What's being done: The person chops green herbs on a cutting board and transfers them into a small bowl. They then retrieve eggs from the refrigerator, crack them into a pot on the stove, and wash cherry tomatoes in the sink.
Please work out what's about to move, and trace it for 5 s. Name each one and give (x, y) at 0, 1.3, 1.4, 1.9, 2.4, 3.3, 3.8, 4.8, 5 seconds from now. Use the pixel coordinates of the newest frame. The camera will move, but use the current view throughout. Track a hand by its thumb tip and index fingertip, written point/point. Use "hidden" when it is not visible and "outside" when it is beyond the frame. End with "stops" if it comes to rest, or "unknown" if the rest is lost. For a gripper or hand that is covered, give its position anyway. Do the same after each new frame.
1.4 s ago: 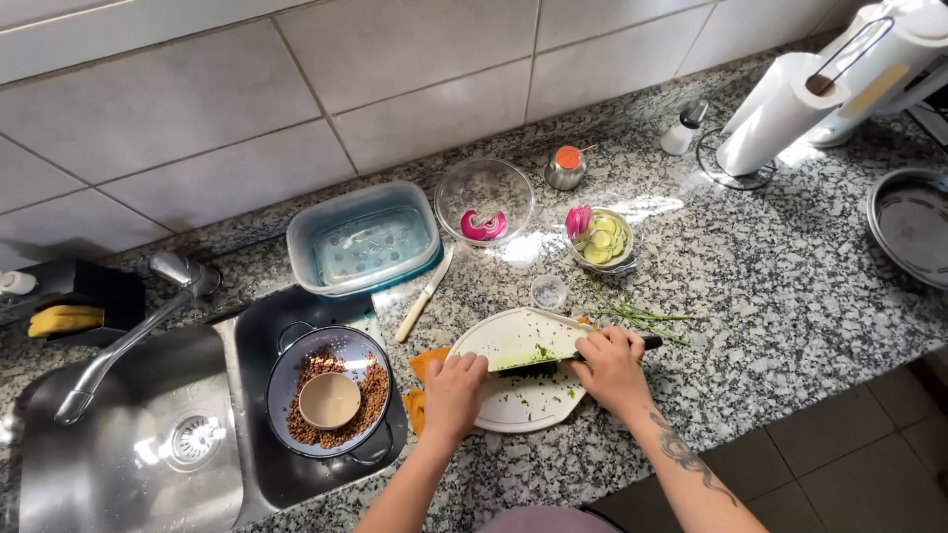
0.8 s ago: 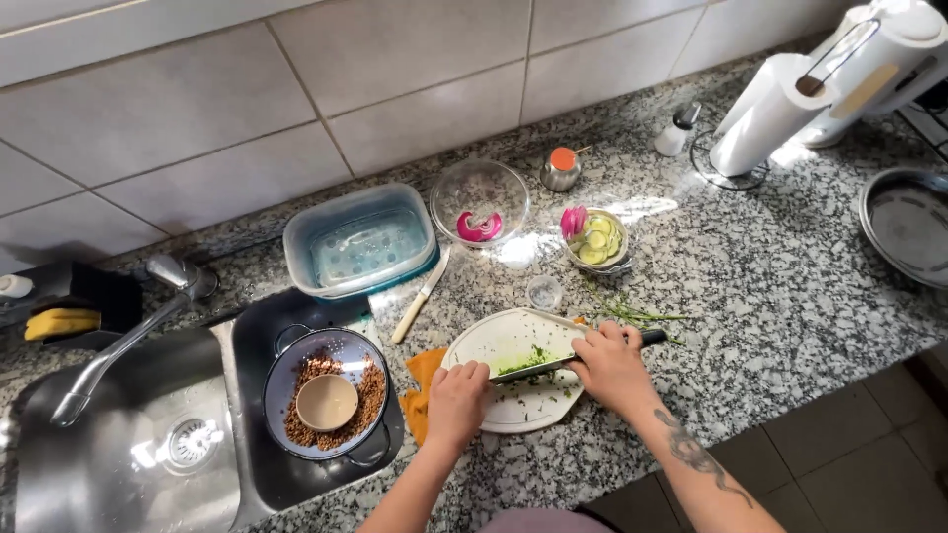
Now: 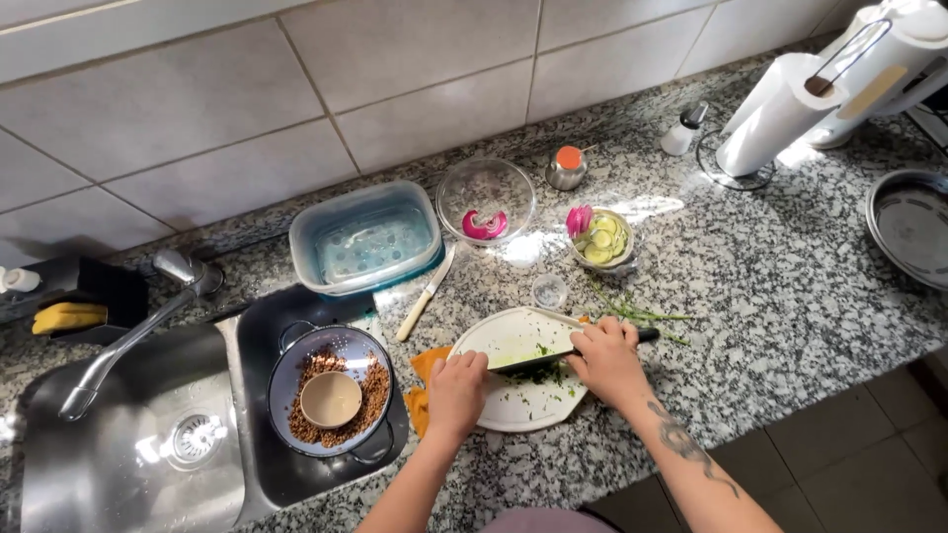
black-handled chef's knife: (561, 355) (568, 335) (569, 335) (572, 363) (563, 356) (563, 347) (557, 345) (566, 369) (567, 378)
left hand: (472, 372)/(480, 381) (491, 344)/(488, 348) (491, 343)/(487, 347) (498, 401)/(502, 407) (486, 377)/(485, 381) (481, 372)/(479, 374) (477, 364)/(471, 367) (531, 405)/(546, 356) (562, 408)/(576, 359)
right hand: (569, 356)/(575, 357) (579, 337)/(586, 330) (576, 347)/(586, 341) (589, 366)/(588, 361) (571, 359)/(579, 352) (565, 349)/(580, 346) (559, 350)/(571, 344) (590, 389)/(594, 363) (587, 397)/(595, 371)

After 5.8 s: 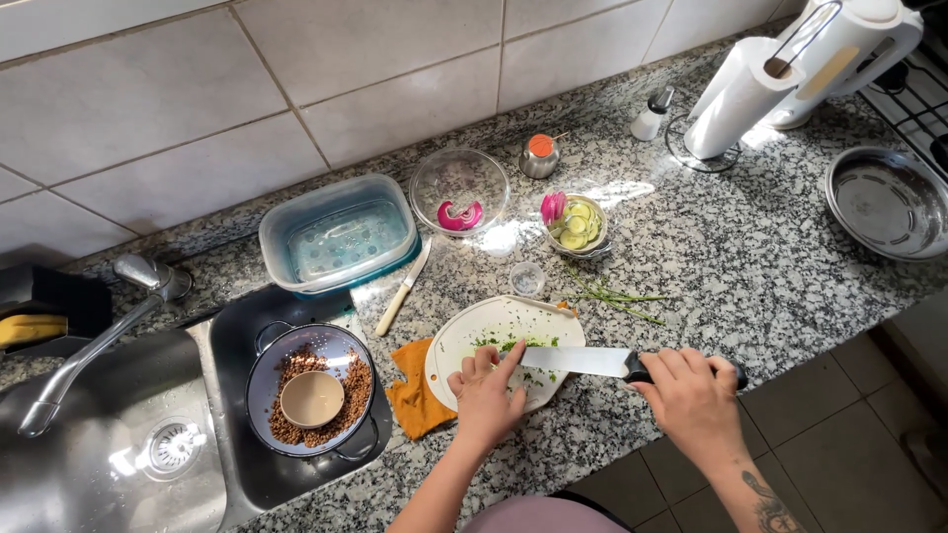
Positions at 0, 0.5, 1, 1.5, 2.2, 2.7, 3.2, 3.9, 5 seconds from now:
black-handled chef's knife: (610, 363) (567, 363) (557, 377) (593, 401) (586, 409) (605, 388) (608, 360) (579, 354) (537, 343)
left hand: (517, 389)/(523, 343) (516, 425)/(541, 371) (488, 424)/(555, 372) (495, 399)/(548, 350) (509, 386)/(512, 328) (492, 395)/(517, 347) (475, 352)/(474, 357) (531, 416)/(530, 418) (467, 377)/(462, 382)
right hand: (634, 384)/(643, 358) (598, 383)/(586, 415) (586, 388)/(588, 426) (623, 409)/(629, 451) (626, 434)/(653, 455) (624, 421)/(650, 413) (642, 370)/(636, 357) (615, 324)/(592, 342) (578, 335)/(549, 341)

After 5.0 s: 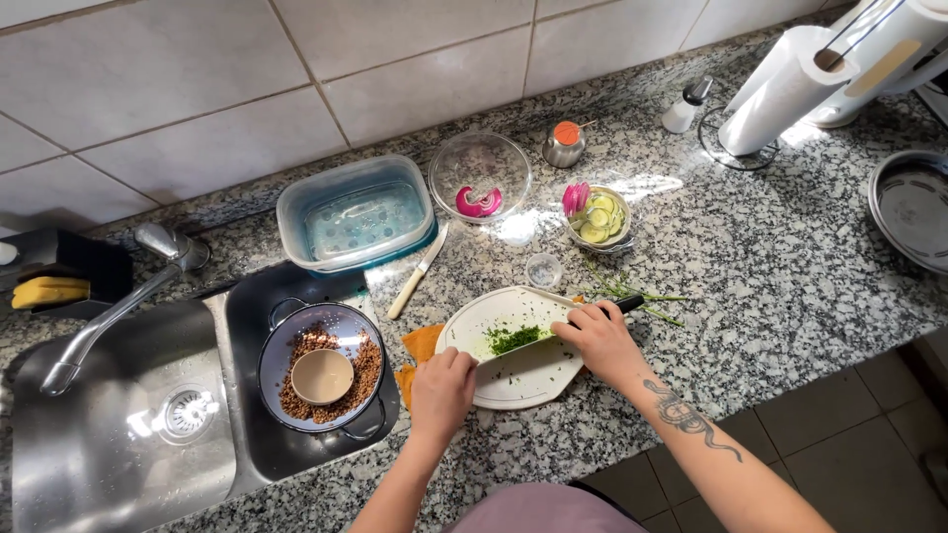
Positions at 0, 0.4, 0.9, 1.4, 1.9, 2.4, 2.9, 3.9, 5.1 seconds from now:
black-handled chef's knife: (548, 336) (538, 312) (563, 320) (551, 341) (547, 346) (551, 337) (550, 335) (543, 324) (545, 335)
left hand: (474, 365)/(469, 370) (451, 315)/(459, 315) (476, 315)/(483, 316) (467, 326)/(470, 330) (464, 355)/(460, 363) (468, 351)/(463, 358) (472, 355)/(465, 355) (468, 345)/(465, 349) (465, 357)/(461, 359)
right hand: (591, 331)/(560, 335) (569, 314)/(548, 312) (596, 322)/(572, 316) (577, 348)/(564, 342) (577, 350)/(558, 351) (571, 340)/(560, 343) (574, 329)/(561, 333) (571, 325)/(556, 325) (568, 335)/(558, 340)

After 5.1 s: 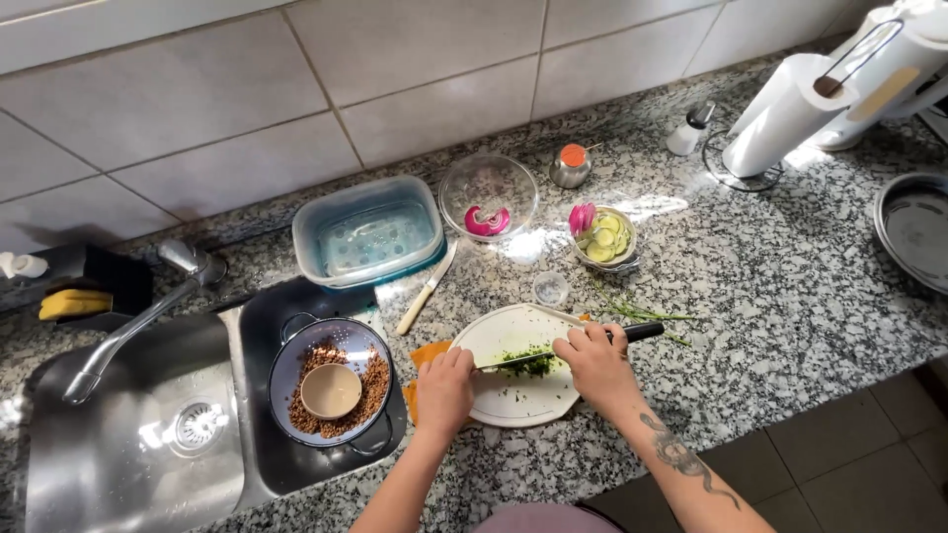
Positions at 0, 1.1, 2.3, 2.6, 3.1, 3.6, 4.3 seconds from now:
black-handled chef's knife: (551, 352) (544, 344) (552, 353) (544, 351) (545, 347) (551, 356) (557, 381)
left hand: (472, 374)/(468, 377) (465, 370)/(461, 371) (461, 387)/(473, 389) (455, 385)/(471, 381) (467, 372)/(467, 375) (458, 386)/(468, 393) (557, 408)/(573, 357)
right hand: (573, 352)/(564, 357) (569, 339)/(556, 345) (589, 353)/(566, 359) (591, 350)/(564, 354) (569, 344)/(559, 345) (573, 365)/(569, 343) (581, 397)/(586, 373)

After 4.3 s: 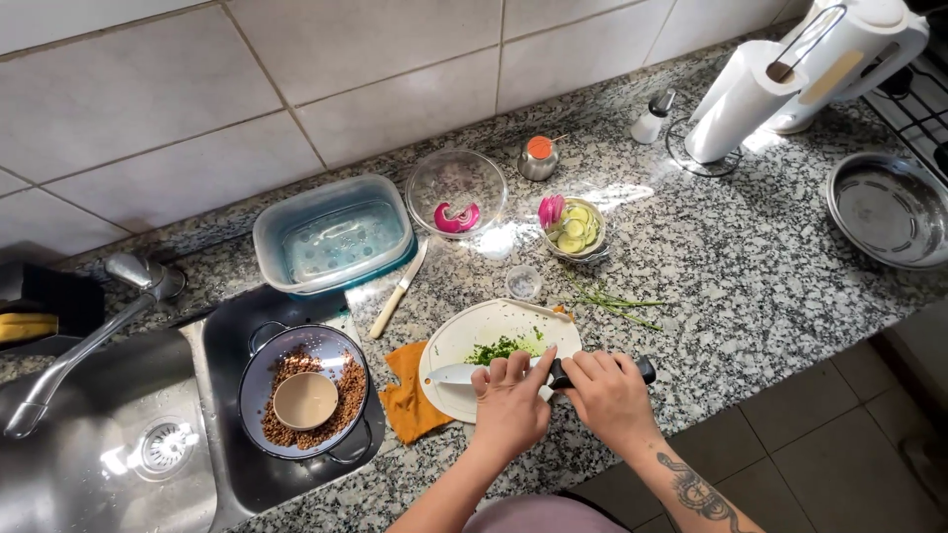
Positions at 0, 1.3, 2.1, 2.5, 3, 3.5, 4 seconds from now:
black-handled chef's knife: (536, 375) (540, 372) (599, 423) (585, 400) (614, 392) (608, 408) (572, 434)
left hand: (537, 402)/(551, 350) (503, 427)/(541, 382) (480, 385)/(489, 330) (484, 403)/(492, 342) (479, 374)/(484, 346) (463, 374)/(462, 357) (452, 386)/(456, 367)
right hand: (560, 389)/(564, 365) (565, 391)/(563, 413) (637, 445)/(643, 472) (618, 431)/(630, 423) (644, 428)/(651, 414) (638, 451)/(630, 408) (574, 492)/(587, 449)

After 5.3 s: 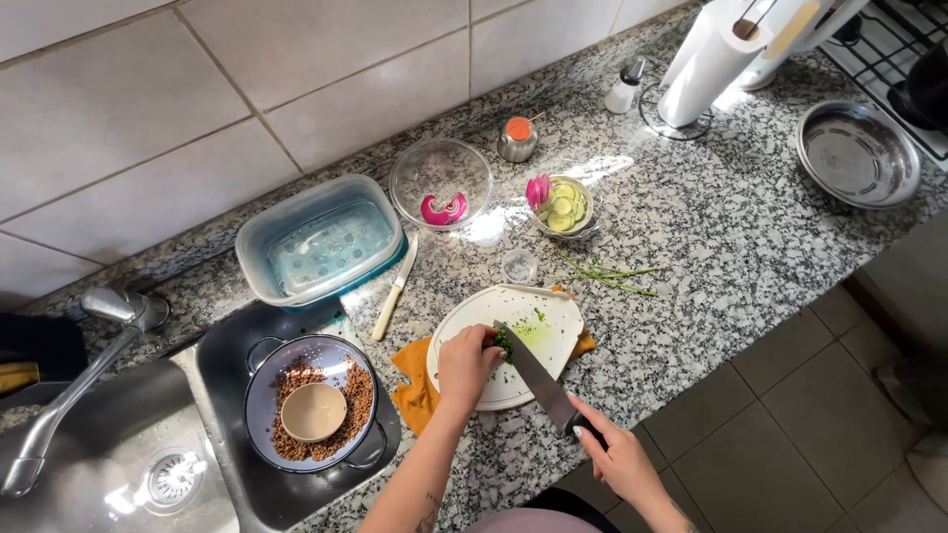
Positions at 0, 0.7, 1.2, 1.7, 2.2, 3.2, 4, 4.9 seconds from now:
black-handled chef's knife: (550, 395) (563, 395) (580, 356) (572, 315) (569, 311) (596, 326) (599, 383) (583, 376)
small clear cup: (518, 266) (518, 266) (518, 266) (517, 267) (519, 260) (491, 269) (455, 288) (455, 288)
chopped green herbs: (504, 343) (517, 336) (535, 288) (521, 256) (519, 260) (490, 269) (455, 290) (455, 290)
left hand: (500, 349)/(493, 337) (484, 336)/(478, 314) (503, 306)/(490, 279) (521, 278)/(507, 257) (523, 281)/(510, 227) (508, 282)/(463, 230) (465, 310)/(430, 271) (451, 368)/(445, 349)
right hand: (581, 431)/(570, 394) (594, 425)/(582, 393) (606, 381)/(596, 349) (596, 343)/(589, 309) (592, 339)/(587, 308) (637, 382)/(617, 345) (632, 415)/(618, 381) (612, 409)/(599, 374)

